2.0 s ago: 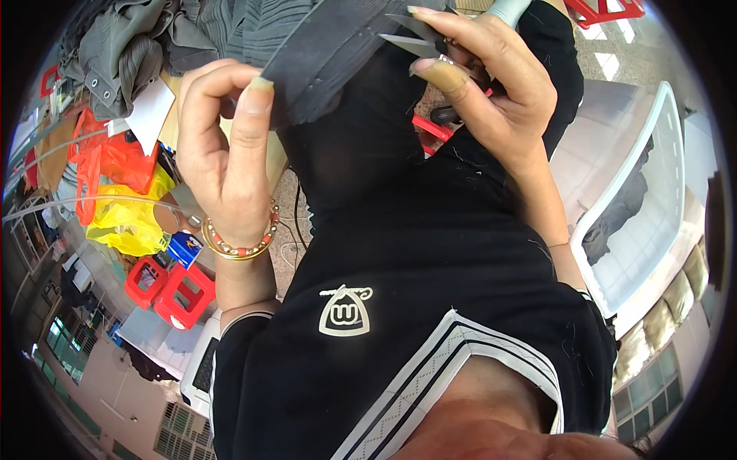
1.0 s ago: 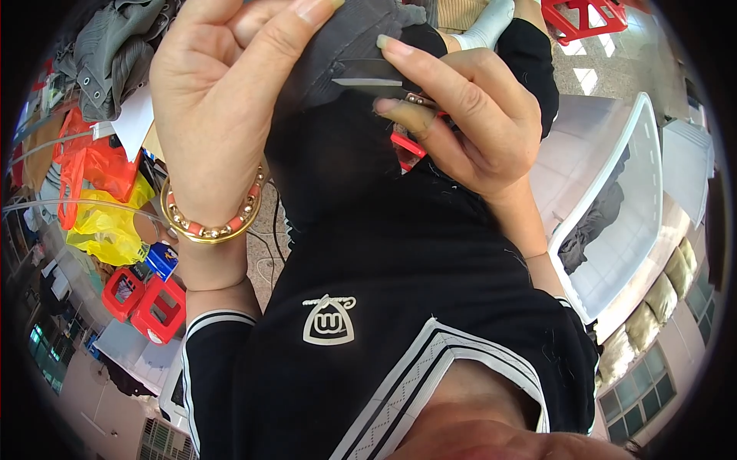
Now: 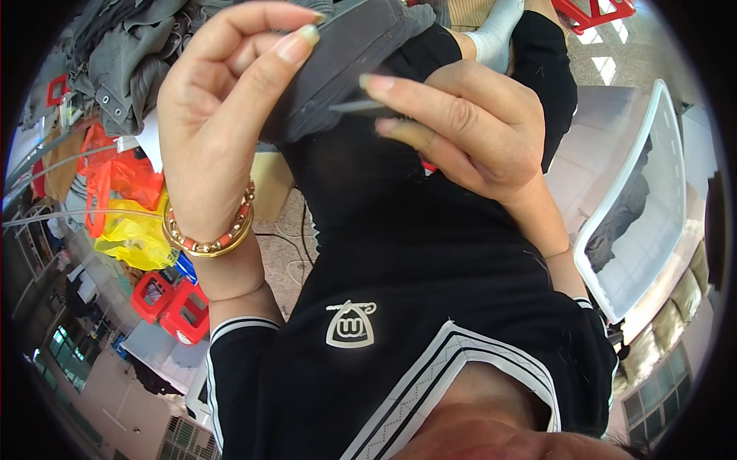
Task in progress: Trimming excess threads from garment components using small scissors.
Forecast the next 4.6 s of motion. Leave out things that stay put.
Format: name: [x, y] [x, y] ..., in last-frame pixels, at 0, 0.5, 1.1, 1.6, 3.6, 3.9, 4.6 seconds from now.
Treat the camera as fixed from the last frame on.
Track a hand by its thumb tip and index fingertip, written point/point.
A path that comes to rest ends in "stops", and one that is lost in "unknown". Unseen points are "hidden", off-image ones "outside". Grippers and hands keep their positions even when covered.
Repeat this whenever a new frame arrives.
small metal thread snips: [386, 108] [424, 80] [417, 46] [395, 40] [587, 17] [538, 21] [409, 62]
grey ribbed garment with buttonhole placket: [340, 58] [326, 41] [314, 21] [297, 26] [343, 65] [338, 51] [310, 43]
left hand: [286, 47]/[300, 16] [272, 60]/[275, 38] [216, 63]/[254, 29] [205, 70]/[250, 26] [240, 140]/[241, 125] [261, 87]/[272, 68] [298, 106]/[284, 73]
right hand: [394, 131]/[381, 86] [408, 103]/[410, 43] [388, 57]/[408, 11] [384, 73]/outside outside/[568, 9] outside [395, 92]/[390, 32]

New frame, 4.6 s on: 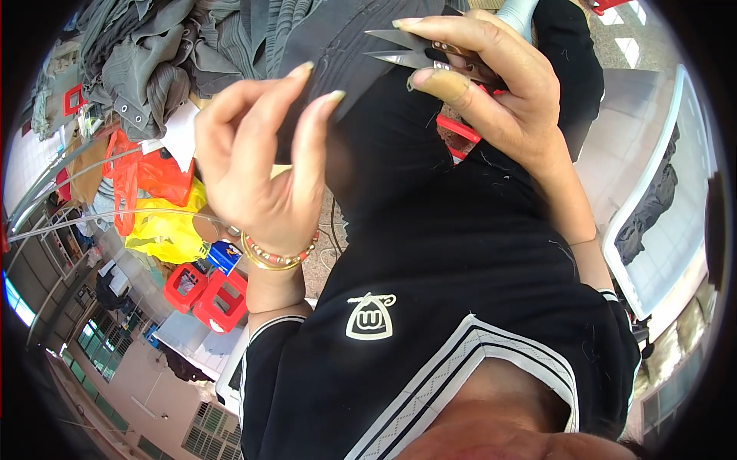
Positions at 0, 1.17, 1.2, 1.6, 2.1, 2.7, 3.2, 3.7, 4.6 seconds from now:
small metal thread snips: [426, 53] [384, 59] [384, 60] [412, 50] [402, 55] [388, 53] [394, 57] [469, 18] [436, 25]
grey ribbed garment with buttonhole placket: [322, 40] [322, 30] [321, 30] [336, 30] [332, 30] [325, 32] [340, 24] [332, 61] [348, 27]
left hand: [317, 103]/[298, 73] [313, 82]/[305, 75] [316, 83]/[306, 75] [321, 83]/[296, 54] [319, 82]/[301, 55] [317, 79]/[302, 54] [317, 86]/[303, 58] [249, 112]/[262, 90] [261, 122]/[265, 104]
right hand: [415, 84]/[402, 24] [389, 81]/[364, 18] [386, 75]/[360, 15] [408, 81]/[390, 22] [404, 84]/[376, 23] [391, 85]/[367, 21] [391, 75]/[375, 42] [440, 40]/outside [424, 45]/[412, 12]

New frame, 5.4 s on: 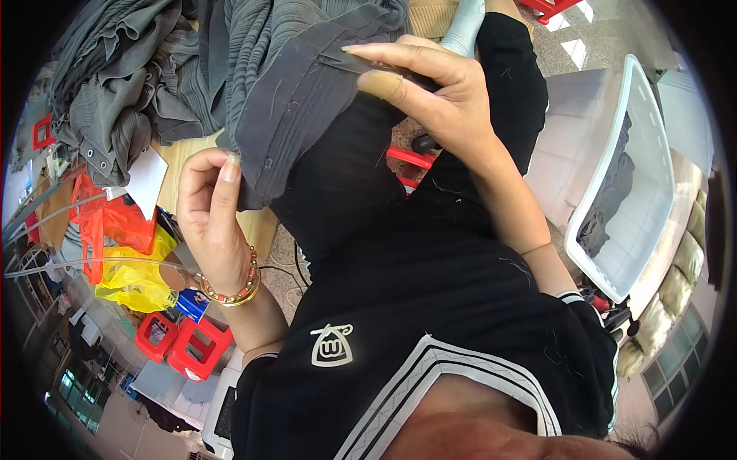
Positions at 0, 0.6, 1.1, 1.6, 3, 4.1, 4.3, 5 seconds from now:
small metal thread snips: [378, 66] [408, 49] [463, 18] hidden [377, 110] [369, 130] [355, 132] [350, 123]
grey ribbed garment with buttonhole placket: [294, 75] [287, 104] [286, 111] [324, 61] [334, 66] [293, 91] [287, 95] [285, 93]
left hand: [224, 170]/[224, 153] [231, 180]/[235, 164] [232, 188]/[238, 169] [263, 98]/[258, 77] [297, 89]/[289, 88] [204, 138]/[209, 125] [218, 141]/[216, 122] [226, 142]/[222, 122]
right hand: [368, 89]/[354, 55] [375, 63]/[362, 31] [450, 24]/[439, 17] outside/[476, 4] [373, 134]/[370, 79] [363, 157]/[350, 106] [351, 159]/[336, 108] [352, 139]/[343, 97]

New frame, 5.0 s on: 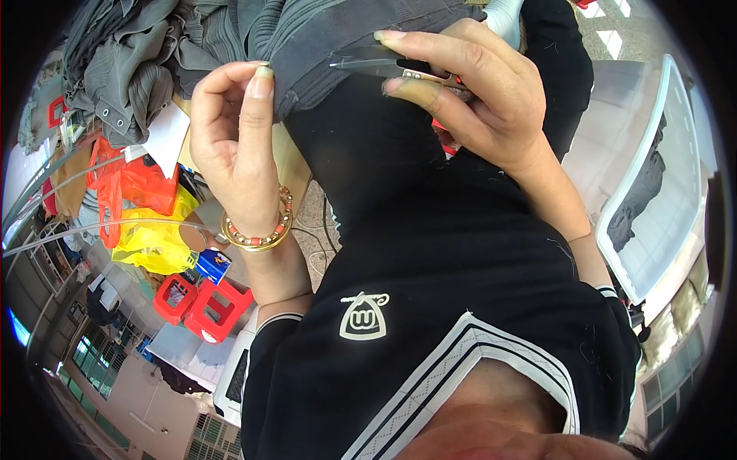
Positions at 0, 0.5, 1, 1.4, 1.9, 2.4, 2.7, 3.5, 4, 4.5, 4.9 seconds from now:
small metal thread snips: [401, 69] [423, 33] outside [447, 41] [420, 39] [437, 31] [409, 74] [412, 77] [414, 75] [409, 67] [420, 62]
grey ribbed garment with buttonhole placket: [328, 34] [318, 41] [361, 32] [334, 25] [324, 28] [331, 43] [323, 54] [310, 47] [317, 39] [315, 51] [321, 53]
left hand: [259, 83]/[254, 64] [248, 107]/[253, 86] [270, 76]/[265, 56] [261, 73]/[261, 55] [258, 74]/[259, 57] [246, 73]/[250, 48] [266, 102]/[267, 67] [242, 102]/[254, 62] [247, 112]/[247, 70] [252, 103]/[250, 65] [247, 107]/[257, 65]
right hand: [401, 89]/[396, 39] [405, 62]/[401, 6] outside [431, 67]/[419, 12] [416, 66]/[399, 19] [428, 52]/[410, 7] [406, 112]/[384, 46] [411, 112]/[386, 43] [410, 117]/[388, 44] [412, 91]/[389, 40] [405, 96]/[387, 34]

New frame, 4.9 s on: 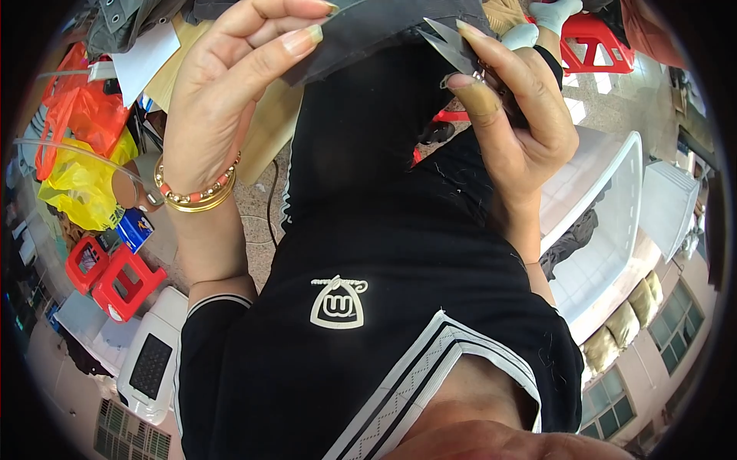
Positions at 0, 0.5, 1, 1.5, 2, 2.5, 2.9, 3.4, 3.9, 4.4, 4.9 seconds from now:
small metal thread snips: [472, 64] [434, 76] [419, 78] [461, 52] [454, 53] [434, 63] [404, 67] [406, 63] [426, 64] [392, 77] [390, 71]
grey ribbed garment with buttonhole placket: [374, 21] [366, 16] [365, 11] [375, 4] [370, 5] [373, 3] [381, 8] [377, 9] [353, 17] stops
left hand: [277, 36]/[303, 4] [272, 38]/[293, 24] [272, 24]/[299, 11] [324, 48]/[325, 30] [331, 57]/[323, 35] [320, 53]/[316, 44] [315, 58]/[311, 47] [316, 64]/[312, 54] [279, 58]/[293, 45] [263, 50]/[305, 27] [277, 44]/[312, 36]
right hand: [440, 87]/[461, 32] [406, 102]/[424, 42] [393, 101]/[409, 42] [424, 75]/[454, 22] [418, 79]/[445, 24] [411, 84]/[433, 28] [393, 91]/[401, 36] [396, 83]/[398, 41] [407, 84]/[423, 29] [377, 105]/[381, 46] [379, 99]/[378, 46]

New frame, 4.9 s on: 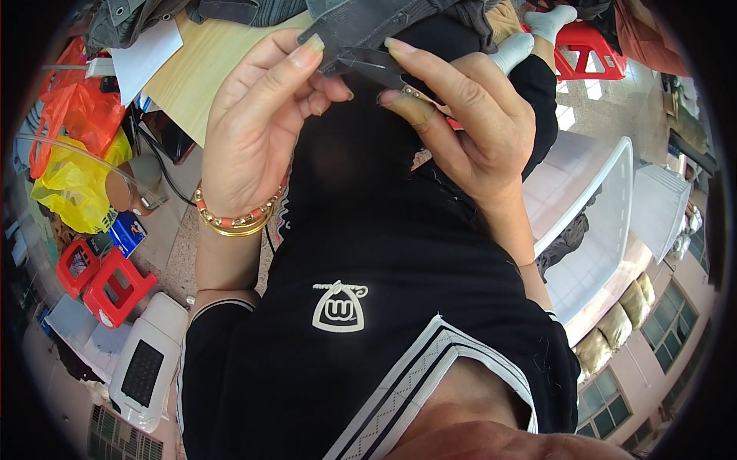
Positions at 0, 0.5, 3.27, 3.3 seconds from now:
small metal thread snips: [403, 78] [498, 64] [566, 141] [565, 138]
grey ribbed garment with buttonhole placket: [368, 21] outside [582, 235] [582, 235]
left hand: [295, 44]/[328, 39] [358, 61]/[347, 26] outside outside
right hand: [389, 105]/[395, 54] [425, 103]/outside [556, 132]/[549, 123] [558, 130]/[549, 120]

